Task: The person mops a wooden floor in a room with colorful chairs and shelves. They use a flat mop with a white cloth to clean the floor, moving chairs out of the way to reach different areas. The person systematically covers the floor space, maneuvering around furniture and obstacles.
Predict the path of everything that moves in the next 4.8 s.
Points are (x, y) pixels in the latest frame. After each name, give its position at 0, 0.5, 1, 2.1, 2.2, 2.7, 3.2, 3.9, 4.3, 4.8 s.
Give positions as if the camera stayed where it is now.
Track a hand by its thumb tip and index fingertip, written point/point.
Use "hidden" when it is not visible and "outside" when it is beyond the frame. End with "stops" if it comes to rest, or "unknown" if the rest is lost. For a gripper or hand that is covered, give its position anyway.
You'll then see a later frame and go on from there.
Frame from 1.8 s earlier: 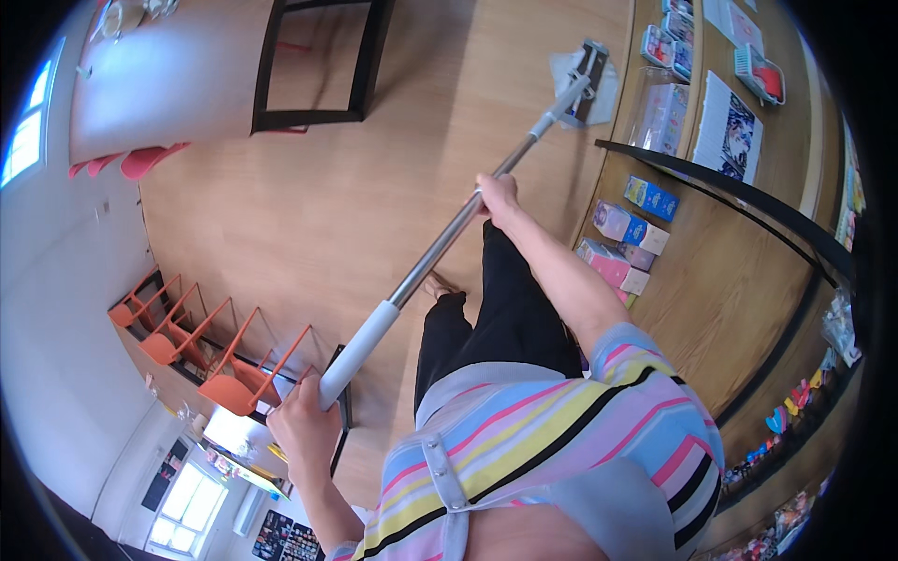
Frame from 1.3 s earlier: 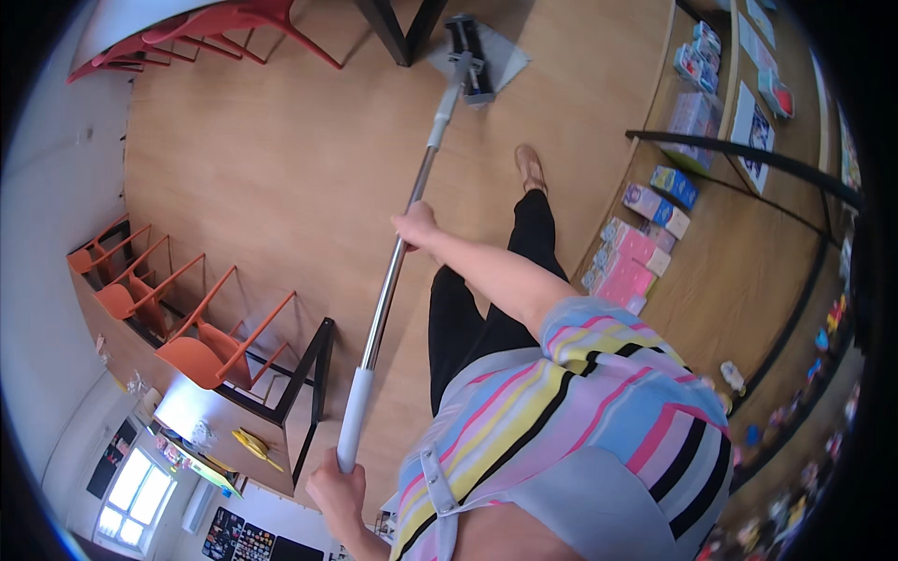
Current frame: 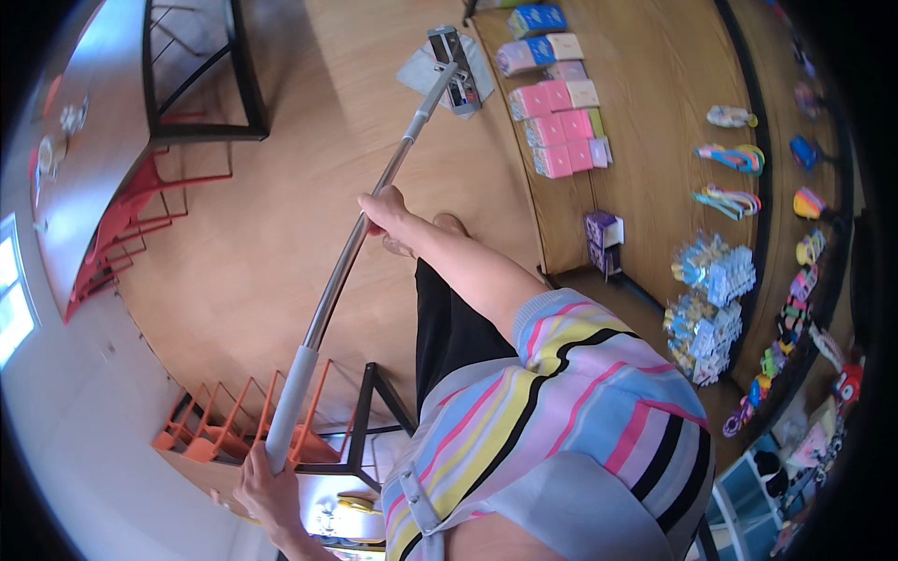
flat mop with white cloth: (359, 236) (402, 295) (347, 365) (325, 391) (342, 388) (441, 395) (442, 442) (376, 492) (388, 505) (463, 482)
left hand: (277, 464)/(263, 451) (199, 482)/(196, 472) (287, 532)/(282, 525) (328, 559)/(315, 554) (321, 548)/(309, 540) (315, 553)/(320, 548) (353, 556)/(355, 553) outside outside outside
right hand: (360, 200)/(365, 213) (392, 274)/(388, 297) (347, 334)/(350, 350) (313, 394)/(320, 398) (332, 364)/(338, 370) (439, 337)/(432, 353) (446, 390)/(446, 397) (363, 457)/(366, 461) (372, 479)/(375, 481) (449, 433)/(450, 439)

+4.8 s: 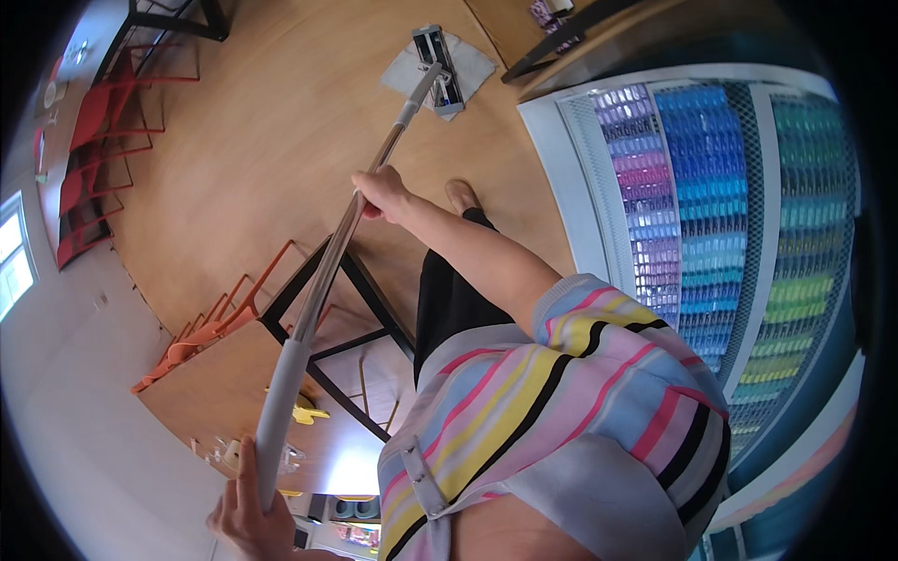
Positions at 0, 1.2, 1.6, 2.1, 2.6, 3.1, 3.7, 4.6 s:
flat mop with white cloth: (351, 219) (415, 337) (480, 384) (541, 439) (519, 429) (420, 423) (396, 400) (496, 429)
left hand: (260, 491)/(243, 444) (302, 505)/(308, 497) (382, 544)/(393, 545) outside/(492, 559) (453, 502)/(466, 501) (339, 538)/(336, 532) (432, 500)/(433, 494) (540, 497)/(540, 496)
right hand: (356, 181)/(360, 194) (424, 251)/(421, 253) (466, 301)/(465, 305) (531, 379)/(529, 383) (524, 385)/(523, 383) (421, 375)/(419, 372) (380, 343)/(381, 344) (480, 401)/(484, 403)

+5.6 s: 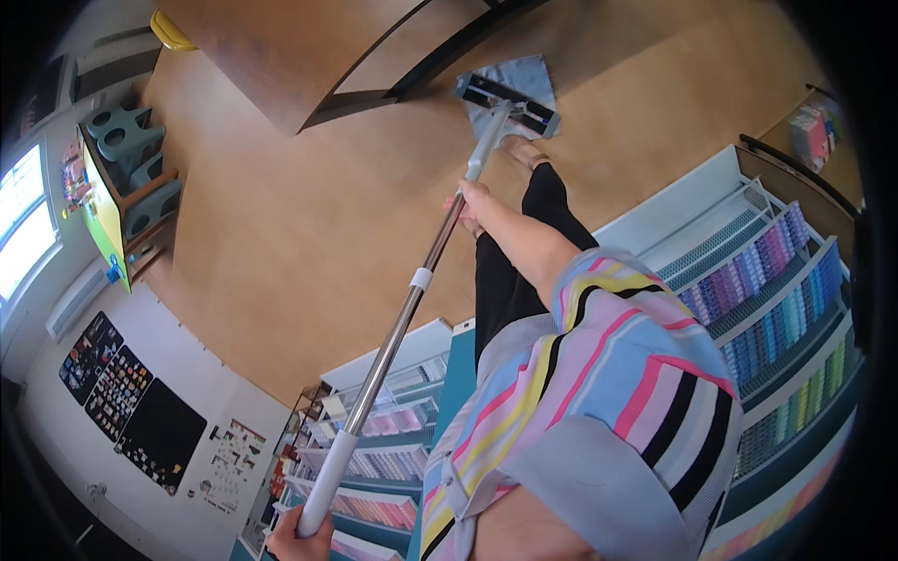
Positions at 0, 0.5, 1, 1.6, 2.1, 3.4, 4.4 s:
flat mop with white cloth: (428, 266) (399, 299) (428, 271) (528, 145) (453, 226) (450, 216) (362, 297)
left hand: (321, 518)/(301, 508) (318, 494)/(298, 483) (338, 472)/(324, 469) (459, 330)/(460, 342) (393, 373)/(398, 378) (331, 368)/(322, 367) (260, 411)/(254, 401)
right hand: (460, 173)/(456, 190) (405, 268)/(401, 286) (413, 270)/(413, 284) (542, 97)/(530, 117) (471, 165)/(465, 186) (460, 182)/(454, 197) (340, 298)/(341, 305)

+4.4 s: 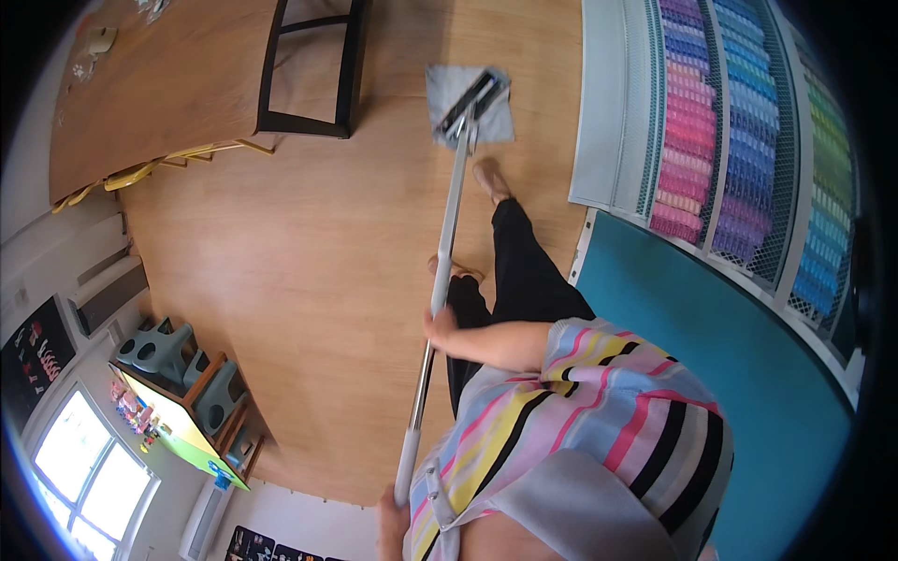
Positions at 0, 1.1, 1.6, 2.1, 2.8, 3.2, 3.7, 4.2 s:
flat mop with white cloth: (442, 280) (537, 144) (462, 303) (380, 378) (414, 363) (372, 361) (283, 403) (266, 442)
left hand: (412, 493)/(400, 486) (536, 287)/(526, 278) (396, 437)/(397, 423) (271, 498)/(268, 491) (262, 488)/(266, 470) (221, 504)/(220, 488) (277, 546)/(267, 536) (266, 549)/(259, 547)
right hand: (423, 306)/(431, 315) (527, 111)/(537, 113) (464, 265)/(472, 265) (366, 363)/(366, 372) (427, 321)/(420, 329) (392, 318)/(387, 328) (285, 357)/(291, 367) (265, 404)/(268, 406)

